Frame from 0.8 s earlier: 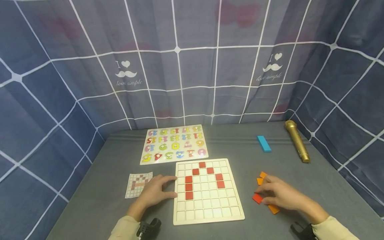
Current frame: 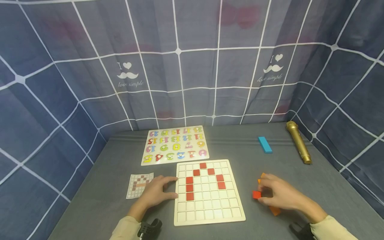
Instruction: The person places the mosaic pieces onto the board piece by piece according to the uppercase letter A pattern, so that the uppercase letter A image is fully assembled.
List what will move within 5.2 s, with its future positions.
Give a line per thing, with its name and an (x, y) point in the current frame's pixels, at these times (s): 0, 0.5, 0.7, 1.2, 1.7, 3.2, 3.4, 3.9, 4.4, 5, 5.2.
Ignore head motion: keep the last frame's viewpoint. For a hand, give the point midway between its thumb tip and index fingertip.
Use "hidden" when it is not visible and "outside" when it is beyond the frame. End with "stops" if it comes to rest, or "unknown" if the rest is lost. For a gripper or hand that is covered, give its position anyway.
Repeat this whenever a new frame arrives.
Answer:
red square mosaic tile: (257, 195) (241, 193) (233, 191) (224, 194) stops
right hand: (260, 200) (243, 197) (236, 197) (226, 197) stops

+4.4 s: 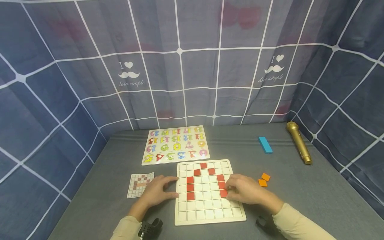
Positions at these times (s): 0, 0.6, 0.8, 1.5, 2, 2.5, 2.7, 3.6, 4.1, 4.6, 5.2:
orange square mosaic tile: (266, 177) (266, 177) (266, 177) (266, 177) (266, 177) (266, 177) (266, 177) (264, 176) (255, 172) (229, 173) (201, 182)
right hand: (226, 196) (226, 197) (225, 197) (226, 196) (254, 184) (271, 183) (269, 181) (267, 182) (259, 176) (232, 177) (204, 184)

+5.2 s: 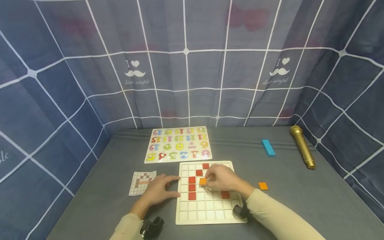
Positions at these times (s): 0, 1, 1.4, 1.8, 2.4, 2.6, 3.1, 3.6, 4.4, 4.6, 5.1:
right hand: (206, 184) (203, 189) (202, 189) (202, 190) (204, 188) (217, 183) (261, 188) (262, 190) (264, 191) (262, 190) (261, 193)

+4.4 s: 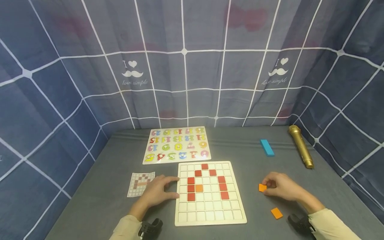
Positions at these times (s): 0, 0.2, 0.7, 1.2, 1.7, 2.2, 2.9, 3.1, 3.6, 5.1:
orange square mosaic tile: (263, 188) (261, 188) (260, 189) (230, 181) (212, 186) (209, 187) stops
right hand: (263, 191) (261, 190) (260, 193) (232, 184) (214, 189) (212, 189) (209, 190) (210, 190) (209, 190) (274, 218)

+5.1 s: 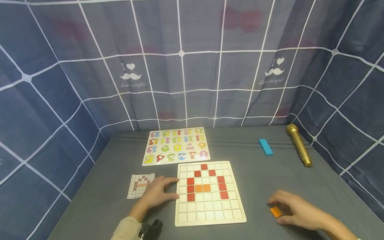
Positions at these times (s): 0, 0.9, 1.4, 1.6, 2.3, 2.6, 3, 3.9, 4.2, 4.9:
orange square mosaic tile: (276, 212) (273, 210) (240, 188) (233, 185) (217, 186) (215, 187) (214, 187) (215, 188) (215, 188) hidden
right hand: (273, 216) (272, 213) (242, 192) (233, 189) (219, 190) (217, 189) stops

